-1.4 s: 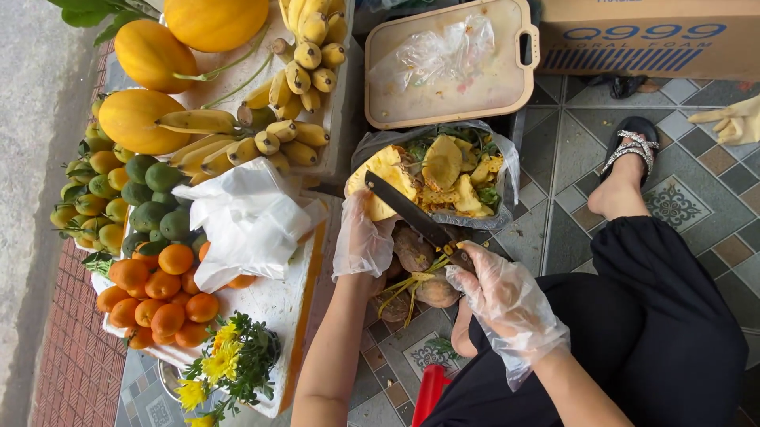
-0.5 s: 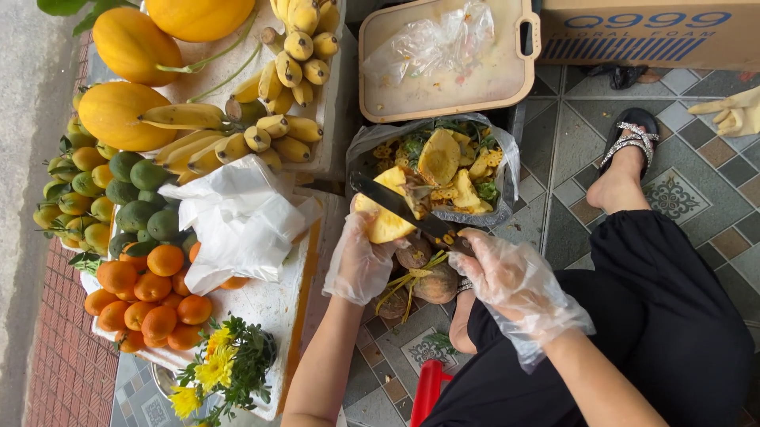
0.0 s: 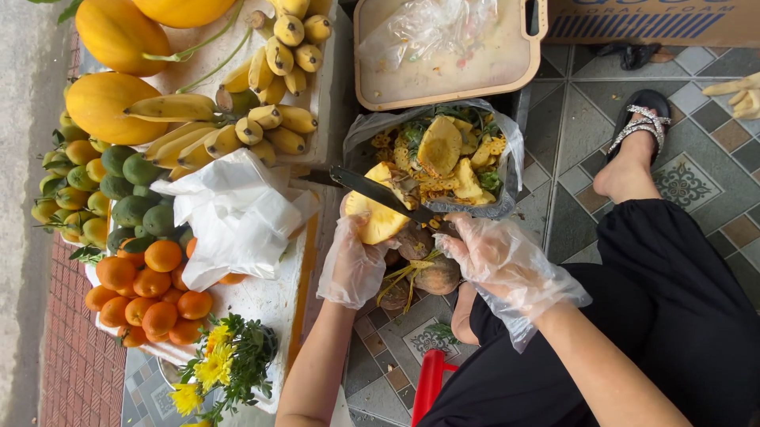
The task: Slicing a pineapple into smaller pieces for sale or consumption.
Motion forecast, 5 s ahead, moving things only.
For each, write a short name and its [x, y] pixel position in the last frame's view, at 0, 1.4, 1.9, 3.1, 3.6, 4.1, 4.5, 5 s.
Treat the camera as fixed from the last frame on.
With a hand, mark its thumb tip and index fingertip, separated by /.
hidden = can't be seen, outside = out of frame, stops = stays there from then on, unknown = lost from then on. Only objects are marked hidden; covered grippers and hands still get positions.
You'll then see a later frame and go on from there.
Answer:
large kitchen knife: [398, 204] [422, 219] [418, 217] [420, 204] [454, 198] [454, 152] [460, 203] [450, 222]
peeled pineapple chunk: [381, 204] [394, 216] [394, 219] [396, 209] [386, 207] [421, 229] [405, 235] [412, 244]
left hand: [358, 216]/[362, 194] [388, 224]/[374, 213] [394, 233]/[377, 223] [394, 219]/[380, 203] [383, 223]/[369, 200] [422, 262]/[394, 211] [365, 243]/[383, 205] [379, 248]/[390, 202]
right hand: [445, 244]/[455, 229] [454, 254]/[467, 252] [428, 235]/[448, 245] [430, 219]/[448, 231] [447, 195]/[461, 194] [460, 218]/[454, 215] [463, 259]/[452, 261] [457, 275]/[454, 288]

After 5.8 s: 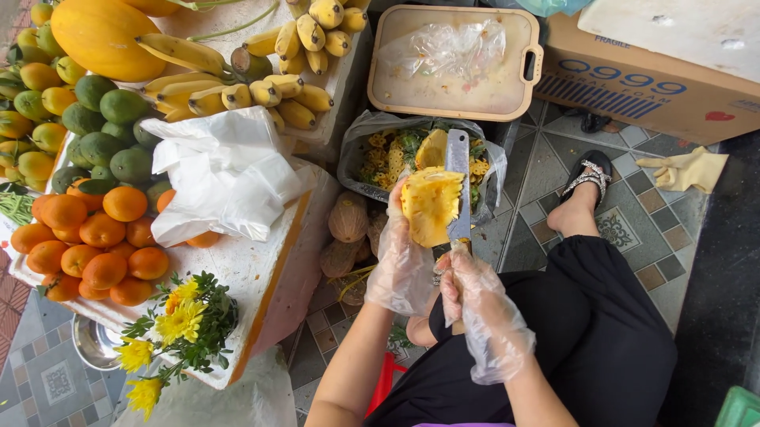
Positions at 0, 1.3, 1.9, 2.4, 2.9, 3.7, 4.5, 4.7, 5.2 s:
large kitchen knife: [458, 208] [415, 240] [429, 230] [442, 223] [445, 217] [451, 215] [449, 217] [446, 225] [443, 234]
peeled pineapple chunk: [431, 206] [415, 193] [432, 206] [424, 196] [427, 194] [417, 197] [409, 192] stops
left hand: [401, 209]/[410, 177] [385, 190]/[393, 163] [408, 208]/[416, 186] [428, 205]/[415, 167] [424, 203]/[418, 178] [395, 189]/[407, 174] [389, 182]/[398, 168] [395, 180]/[405, 165] [401, 183]/[407, 162]
right hand: [456, 253]/[441, 269] [435, 297]/[446, 285] [445, 276]/[456, 269] [447, 233]/[449, 239] [451, 230]/[443, 233] [474, 256]/[461, 271] [466, 240]/[456, 265] [465, 252]/[453, 275] [465, 265]/[449, 286]

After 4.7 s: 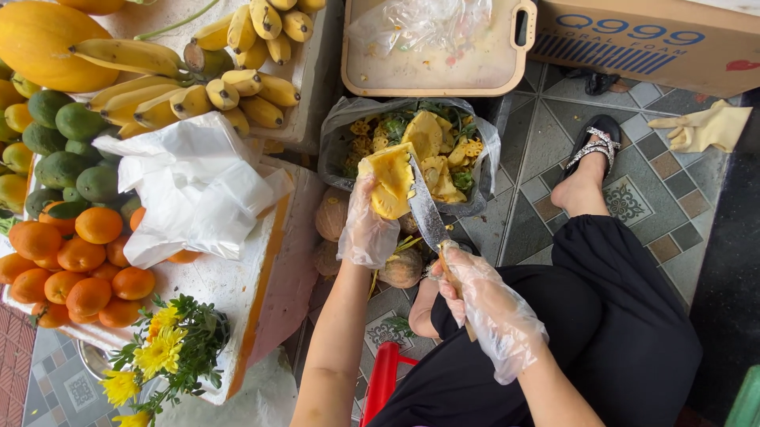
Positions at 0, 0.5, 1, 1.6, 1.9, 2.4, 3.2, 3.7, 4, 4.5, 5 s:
large kitchen knife: [429, 221] [426, 230] [433, 225] [441, 231] [443, 224] [440, 220] [426, 195] [430, 226] [427, 224] [419, 205] [421, 207]
left hand: [369, 175]/[381, 156] [375, 178]/[382, 152] [363, 173]/[371, 147] [363, 169]/[371, 152] [375, 175]/[383, 153] [376, 171]/[383, 158] [383, 161]/[375, 156] [368, 173]/[374, 146] [368, 170]/[371, 136] [378, 162]/[364, 138] [372, 160]/[375, 154]
right hand: [450, 249]/[439, 274] [451, 262]/[435, 286] [455, 263]/[438, 281] [471, 277]/[486, 253] [467, 263]/[482, 251] [461, 257]/[479, 253] [437, 213]/[448, 218] [461, 265]/[473, 260] [458, 263]/[468, 260] [436, 245]/[445, 242] [432, 238]/[449, 242]

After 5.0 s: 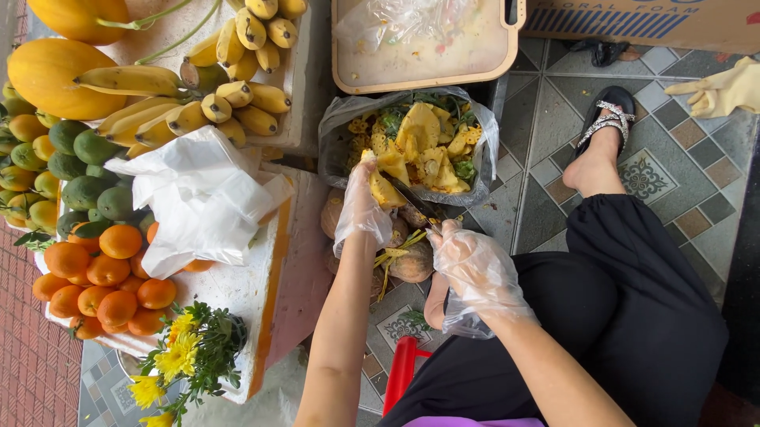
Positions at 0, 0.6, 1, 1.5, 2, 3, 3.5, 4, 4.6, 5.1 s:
large kitchen knife: [419, 208] [439, 213] [423, 200] [418, 188] [433, 200] [437, 218] [419, 234] [412, 246] [442, 154] [523, 113]
peeled pineapple chunk: [382, 180] [387, 185] [390, 178] [385, 181] [396, 203] [388, 185] [382, 187] [382, 196] [374, 182] [370, 182]
left hand: [370, 163]/[374, 157] [379, 170]/[377, 153] [383, 156]/[382, 154] [388, 174]/[375, 151] [392, 197]/[396, 165] [366, 187]/[373, 166] [363, 190]/[363, 157] [365, 203]/[364, 163] [349, 177]/[354, 161] [334, 178]/[352, 151]
right hand: [432, 239]/[450, 241] [448, 226]/[465, 223] [437, 233]/[453, 236] [436, 213]/[439, 216] [446, 206]/[459, 202] [452, 248]/[444, 264] [437, 265]/[430, 284] [434, 271]/[421, 296] [463, 229]/[456, 205] [509, 194]/[516, 181]

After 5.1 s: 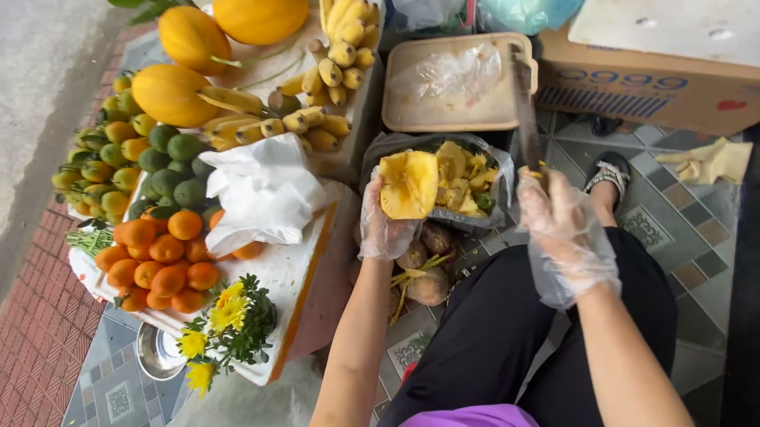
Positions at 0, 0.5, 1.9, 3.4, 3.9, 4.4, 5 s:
large kitchen knife: [528, 130] [508, 118] [483, 135] [478, 138] [467, 142] [466, 140] [445, 147]
peeled pineapple chunk: [407, 184] [450, 136] [458, 112] [434, 127] [434, 125] [436, 137] [440, 133]
left hand: [380, 177]/[395, 159] [428, 129]/[434, 118] [452, 113]/[446, 115] [424, 130]/[414, 128] [424, 136]/[415, 134] [425, 142]/[413, 130] [425, 145]/[411, 131]
right hand: [518, 188]/[524, 183] [513, 163]/[519, 142] [484, 158]/[496, 163] [477, 161]/[485, 172] [468, 165]/[470, 165] [463, 161]/[464, 170] [444, 163]/[444, 168]

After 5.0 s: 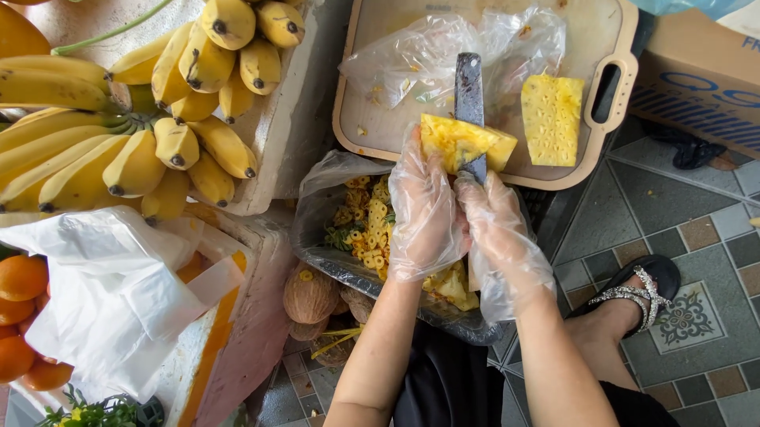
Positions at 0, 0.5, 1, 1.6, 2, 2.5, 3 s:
large kitchen knife: [471, 148] [467, 166] [448, 148] [441, 160] [442, 169] [444, 187] [495, 242]
peeled pineapple chunk: [467, 142] [468, 140] [461, 133] [452, 137] [459, 143] [465, 127] [493, 137]
left hand: [435, 163]/[416, 127] [430, 166]/[415, 121] [427, 161]/[415, 112] [433, 180]/[406, 123] [429, 165]/[425, 123] [451, 153]/[411, 122] [370, 233]/[365, 235]
right hand: [463, 184]/[462, 180] [456, 205]/[459, 200] [450, 191]/[458, 177] [448, 201]/[459, 199] [451, 209]/[463, 208] [445, 217]/[455, 212] [505, 289]/[524, 285]

